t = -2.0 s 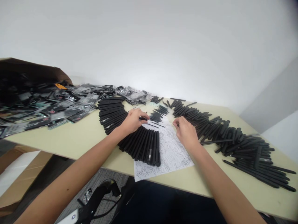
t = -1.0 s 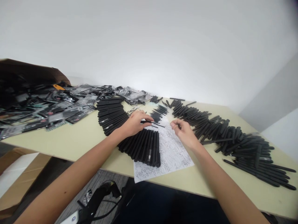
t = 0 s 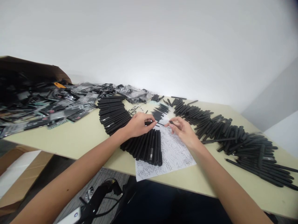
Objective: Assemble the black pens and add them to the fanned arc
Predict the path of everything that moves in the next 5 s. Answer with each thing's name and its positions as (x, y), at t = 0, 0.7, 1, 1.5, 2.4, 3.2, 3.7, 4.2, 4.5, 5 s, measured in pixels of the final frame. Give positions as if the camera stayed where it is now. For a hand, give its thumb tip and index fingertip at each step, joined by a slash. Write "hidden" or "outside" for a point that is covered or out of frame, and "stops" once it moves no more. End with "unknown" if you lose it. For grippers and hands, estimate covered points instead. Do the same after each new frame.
black pen: (149, 123) (153, 125) (160, 127) (160, 128) (159, 121) stops
left hand: (156, 123)/(155, 125) (157, 128)/(159, 126) (160, 131)/(161, 126) (160, 131)/(161, 129) (158, 125)/(156, 120) (158, 128)/(159, 123) (158, 126)/(157, 122) stops
right hand: (169, 124)/(170, 123) (166, 129)/(166, 127) (164, 130)/(162, 129) (164, 129)/(164, 130) (170, 123)/(169, 124) (170, 122)/(169, 126) (167, 125)/(169, 128) (169, 122)/(174, 141) (171, 120)/(170, 134) (172, 120)/(176, 131)

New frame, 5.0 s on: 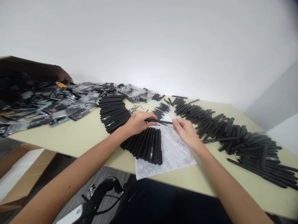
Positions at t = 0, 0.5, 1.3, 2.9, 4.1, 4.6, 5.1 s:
black pen: (160, 121) (159, 122) (155, 117) hidden hidden hidden hidden
black pen: hidden hidden hidden hidden (182, 119) (173, 120) (168, 123)
left hand: (158, 124)/(156, 121) (158, 125)/(157, 122) (152, 118)/(152, 116) (183, 109)/(178, 105) (175, 124)/(170, 119) (173, 121)/(171, 121) (169, 123)/(159, 127)
right hand: (172, 119)/(177, 130) (170, 121)/(175, 132) (172, 120)/(171, 125) (199, 118)/(195, 118) (181, 114)/(176, 119) (178, 118)/(176, 120) (173, 125)/(170, 129)

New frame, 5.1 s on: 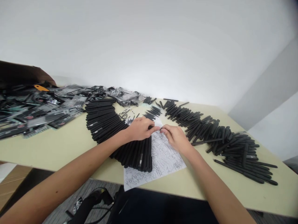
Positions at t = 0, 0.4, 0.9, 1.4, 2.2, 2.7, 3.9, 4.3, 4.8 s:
left hand: (159, 127)/(149, 132) (157, 128)/(149, 130) (154, 128)/(149, 130) (156, 130)/(147, 135) (154, 125)/(149, 130) (156, 128)/(151, 128) (154, 128)/(149, 133) (156, 132)/(153, 132) (154, 129)/(146, 133)
right hand: (163, 129)/(161, 134) (163, 130)/(161, 131) (165, 131)/(163, 132) (165, 132)/(162, 135) (164, 130)/(163, 132) (163, 131)/(163, 133) (164, 132)/(165, 130) (160, 135)/(164, 140) (163, 133)/(166, 133)

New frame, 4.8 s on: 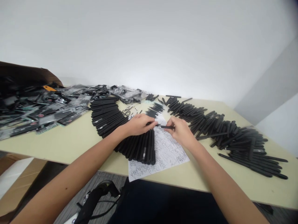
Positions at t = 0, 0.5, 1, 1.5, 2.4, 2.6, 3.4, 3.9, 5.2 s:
black pen: (159, 126) (150, 120) (145, 113) (142, 116) (144, 120) (141, 117) (141, 119) (144, 120) (141, 112)
thin pen refill: hidden (159, 123) (162, 121) (158, 124) (157, 124) (153, 121) hidden hidden hidden
thin pen refill: hidden hidden (154, 123) (154, 123) (154, 123) (154, 123) (154, 123) (154, 125) (156, 115)
left hand: (157, 124)/(149, 128) (155, 123)/(157, 122) (148, 116)/(150, 114) (150, 117)/(145, 120) (153, 123)/(151, 123) (147, 120)/(146, 120) (145, 122)/(145, 122) (149, 122)/(150, 122) (150, 112)/(148, 117)
right hand: (165, 128)/(169, 128) (167, 126)/(162, 126) (170, 124)/(169, 127) (166, 127)/(168, 129) (166, 127)/(166, 131) (169, 126)/(168, 129) (167, 128)/(167, 125) (169, 128)/(169, 128) (169, 122)/(171, 126)

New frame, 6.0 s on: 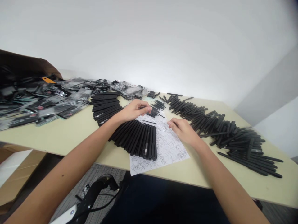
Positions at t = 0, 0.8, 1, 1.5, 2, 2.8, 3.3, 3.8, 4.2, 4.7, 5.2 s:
black pen: (142, 108) (143, 108) (143, 108) (144, 109) (143, 111) (150, 118) (150, 119) (150, 118) (151, 120) (152, 120) (156, 119)
thin pen refill: (158, 114) (159, 114) (159, 114) (159, 115) (159, 115) (159, 121) (159, 123) (160, 120) (159, 123) hidden hidden
black pen tip section: (174, 124) (175, 121) (175, 121) (174, 123) (172, 121) (166, 123) (166, 124) (168, 124) (168, 125) (168, 125) hidden
left hand: (153, 109)/(150, 114) (154, 110)/(150, 115) (154, 110)/(150, 115) (154, 111)/(151, 115) (154, 112)/(151, 115) (159, 123)/(157, 124) (160, 122)/(154, 126) (158, 121)/(159, 118) (159, 125)/(156, 123) (162, 124)/(157, 126) (161, 123)/(163, 121)
right hand: (168, 122)/(170, 129) (167, 120)/(172, 128) (168, 120)/(172, 128) (166, 123)/(172, 130) (169, 123)/(167, 124) (163, 125)/(164, 130) (163, 126)/(163, 129) (164, 124)/(165, 128) (163, 125)/(162, 129) (163, 126)/(162, 123) (163, 124)/(163, 121)

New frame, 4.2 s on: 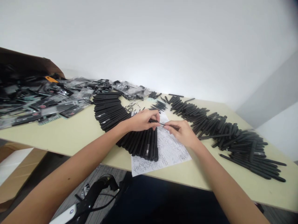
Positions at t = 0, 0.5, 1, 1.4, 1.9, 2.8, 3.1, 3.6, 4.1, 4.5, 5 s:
black pen: (153, 121) (154, 121) (158, 119) (158, 121) (160, 117) (160, 118) (159, 116) (161, 115) (161, 116) stops
left hand: (161, 126)/(158, 123) (164, 125)/(159, 127) (163, 124)/(165, 122) (165, 126)/(162, 124) (163, 120)/(159, 119) (162, 122)/(158, 119) (161, 117)/(156, 117) (161, 115)/(156, 116) (161, 117)/(159, 116) (162, 119)/(158, 117) (161, 122)/(157, 119)
right hand: (165, 126)/(164, 129) (166, 127)/(164, 124) (166, 125)/(165, 122) (166, 124)/(167, 132) (169, 119)/(168, 118) (172, 117)/(173, 130) (169, 118)/(169, 119) (171, 117)/(171, 118) (172, 117)/(171, 118) (174, 114)/(173, 128) (172, 115)/(175, 132)

